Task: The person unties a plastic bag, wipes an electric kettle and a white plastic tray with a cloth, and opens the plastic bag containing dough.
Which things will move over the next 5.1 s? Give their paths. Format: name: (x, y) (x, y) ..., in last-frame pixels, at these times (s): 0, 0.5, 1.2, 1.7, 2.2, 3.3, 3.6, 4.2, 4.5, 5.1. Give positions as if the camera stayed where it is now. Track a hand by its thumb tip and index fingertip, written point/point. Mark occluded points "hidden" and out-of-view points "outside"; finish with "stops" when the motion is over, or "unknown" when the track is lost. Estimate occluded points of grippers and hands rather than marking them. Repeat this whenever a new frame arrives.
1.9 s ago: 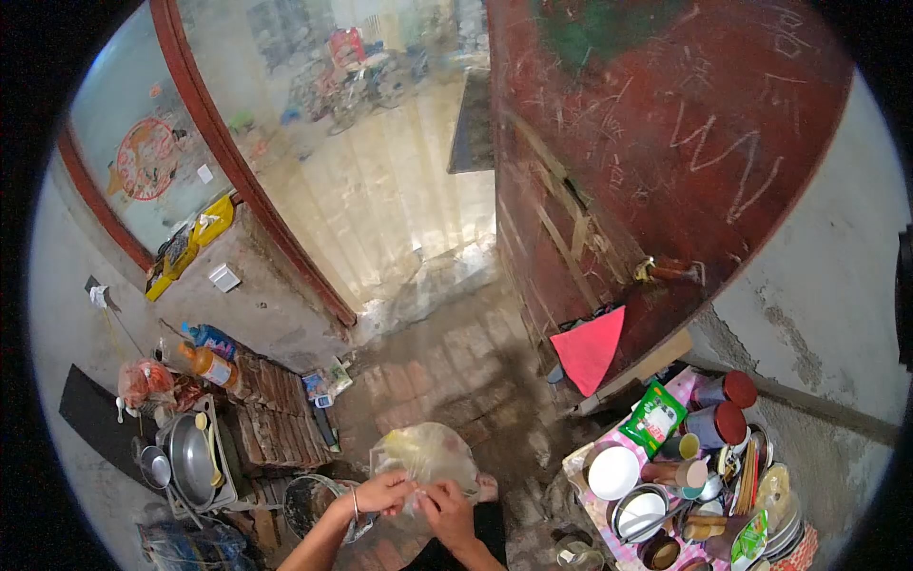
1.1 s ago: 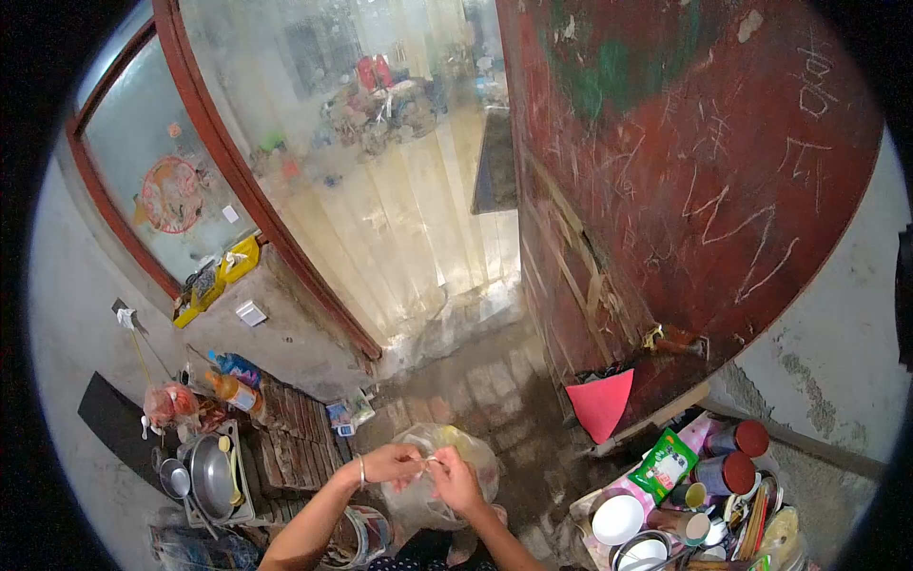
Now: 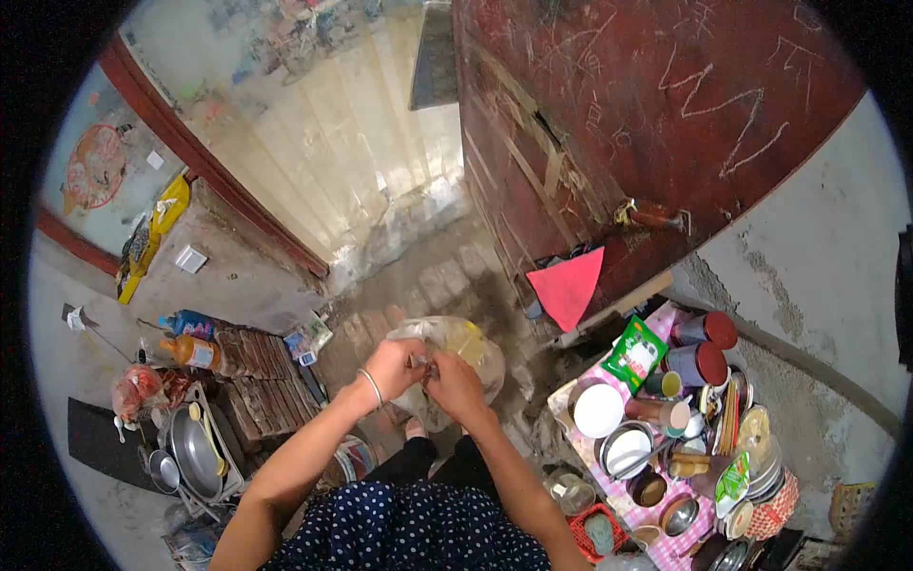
translucent plastic bag with yellow contents: (449, 354) (452, 348) (463, 349) (459, 355) (443, 382) (490, 388) (516, 386) (509, 359) (511, 365) (502, 353)
left hand: (424, 368)/(422, 360) (433, 355)/(425, 353) (434, 359)/(428, 351) (408, 333)/(413, 326) (417, 344)/(412, 340) (453, 377)/(454, 371) (460, 370)/(460, 366) (456, 357)/(453, 356) (456, 364)/(453, 361) (458, 369)/(458, 366)
right hand: (427, 382)/(433, 365) (434, 372)/(437, 375) (449, 374)/(453, 375) (457, 385)/(457, 385) (456, 397)/(458, 395) (468, 374)/(467, 374) (472, 368)/(478, 352) (471, 369)/(469, 358) (469, 371)/(470, 367) (471, 371)/(479, 363)

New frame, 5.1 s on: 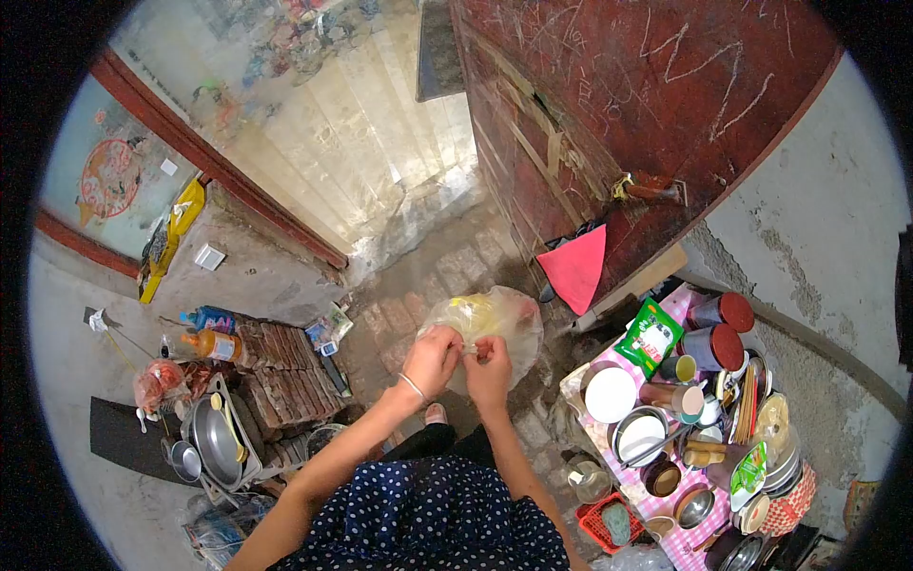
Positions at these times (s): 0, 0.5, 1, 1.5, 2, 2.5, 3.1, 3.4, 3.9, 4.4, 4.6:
translucent plastic bag with yellow contents: (488, 328) (460, 346) (444, 283) (346, 216) (342, 166) (338, 119) (297, 115) (270, 101) (280, 105) hidden hidden
translucent plastic strip curtain: (340, 121) (340, 121) (340, 121) (340, 121) (340, 121) (320, 83) (299, 72) (299, 69) (307, 60) (330, 62) (330, 62)
left hand: (457, 349)/(456, 346) (431, 324)/(431, 324) (426, 319)/(428, 311) (377, 244)/(379, 222) (325, 154)/(318, 144) (315, 72)/(303, 68) (236, 103)/(223, 113) (236, 103)/(225, 112) (256, 90)/(244, 98) (303, 86)/(313, 84) (368, 108)/(380, 108)
right hand: (471, 351)/(480, 343) (454, 371)/(461, 351) (442, 338)/(447, 319) (398, 256)/(402, 254) (384, 195)/(388, 194) (372, 156)/(373, 154) (318, 142)/(320, 144) (291, 136)/(293, 128) (386, 226)/(401, 228) (397, 385)/(407, 388) (379, 444)/(381, 445)

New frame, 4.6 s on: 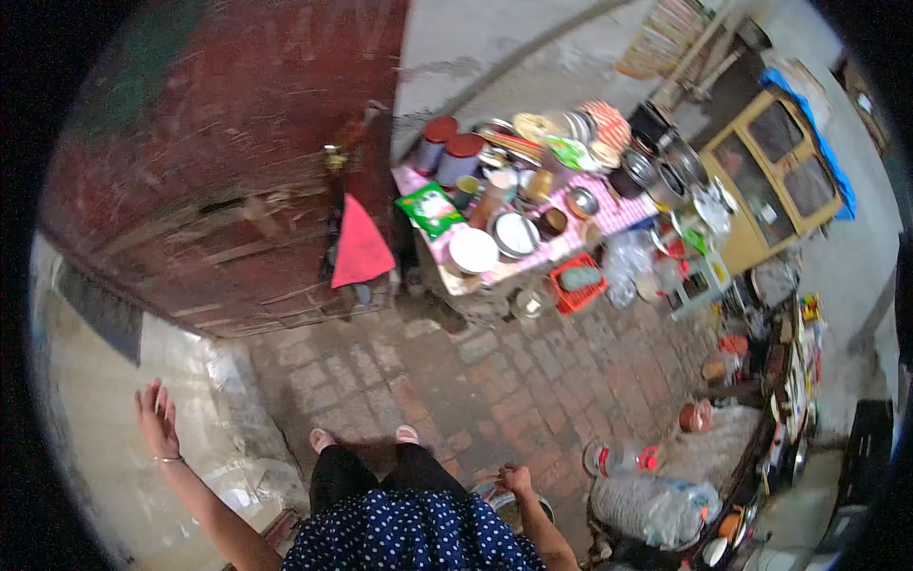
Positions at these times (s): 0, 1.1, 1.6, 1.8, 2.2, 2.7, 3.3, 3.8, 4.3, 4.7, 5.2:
left hand: (144, 393)/(147, 383) (483, 301)/(481, 292) (578, 321)/(576, 311) (603, 321)/(601, 311) (609, 303)/(609, 297) (668, 300)/(660, 301) (686, 300)/(688, 291) (712, 307)/(703, 301) (751, 331)/(756, 324) (753, 344)/(750, 347) (755, 303)/(755, 299)
right hand: (499, 472)/(499, 472) (498, 491)/(498, 489) (549, 489)/(551, 486) (579, 493)/(579, 489) (561, 487)/(558, 484) (625, 447)/(619, 448) (672, 429)/(668, 429) (685, 437)/(673, 433) (719, 417)/(714, 417) (771, 340)/(765, 341) (757, 330)/(751, 339)

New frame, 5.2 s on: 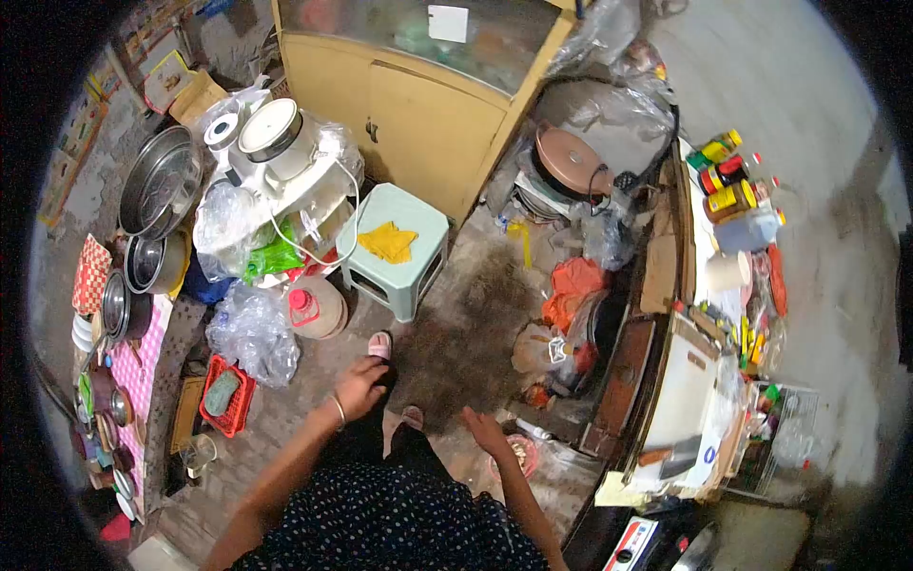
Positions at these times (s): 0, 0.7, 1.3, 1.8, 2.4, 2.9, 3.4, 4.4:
pale green plastic stool: (394, 250) (394, 250) (391, 255) (499, 292) stops
yellow cloth: (387, 241) (387, 241) (388, 250) (501, 291) (517, 296) (517, 294) stops
empty clear plastic bag: hidden hidden hidden (372, 222) (372, 222) (372, 222) (372, 222) (385, 243)
left hand: (382, 390)/(385, 370) (367, 282)/(367, 281) (351, 257)/(368, 261) (447, 295)/(468, 305) (418, 302)/(421, 309) (399, 286)/(398, 287) (381, 251)/(377, 249) (368, 306)/(373, 307)
right hand: (463, 411)/(466, 421) (450, 271)/(452, 282) (453, 249)/(441, 250) (549, 290)/(539, 292) (560, 301)/(556, 303) (518, 292)/(525, 282) (515, 286)/(520, 279) (533, 290)/(528, 282)

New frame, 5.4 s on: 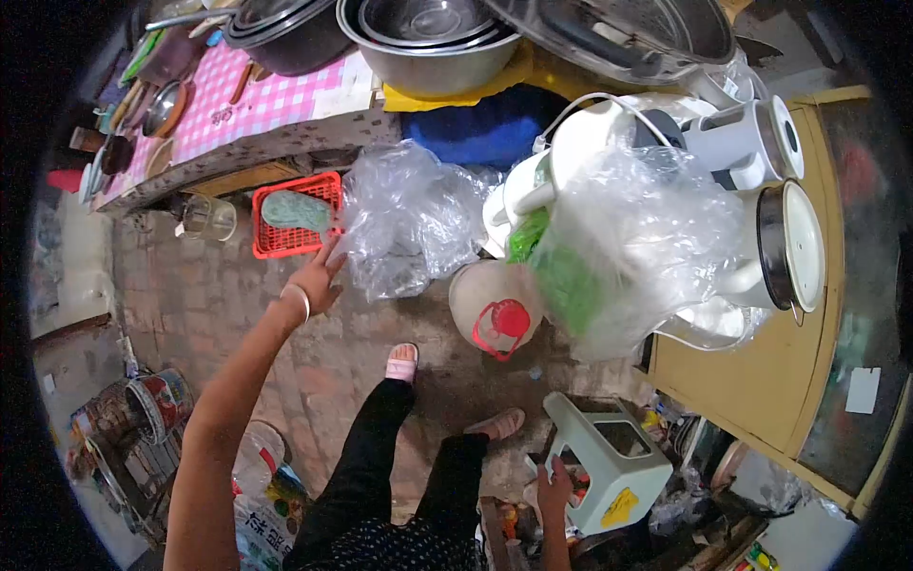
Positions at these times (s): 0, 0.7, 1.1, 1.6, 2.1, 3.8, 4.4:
large plastic jug with red cap and handle: (495, 307) (495, 307) (474, 315) (358, 293) (308, 261) (396, 329) (396, 329)
left hand: (338, 287)/(343, 254) (340, 347)/(337, 332) (327, 434)/(325, 427) (278, 416)/(279, 406) (249, 404)/(251, 396) (383, 458)/(396, 428) (480, 499)/(488, 467)
right hand: (542, 469)/(558, 458) (466, 352)/(484, 330) (451, 348)/(465, 350) (336, 297)/(339, 307) (297, 256)/(301, 258) (521, 519)/(513, 513) (542, 530)/(534, 523)

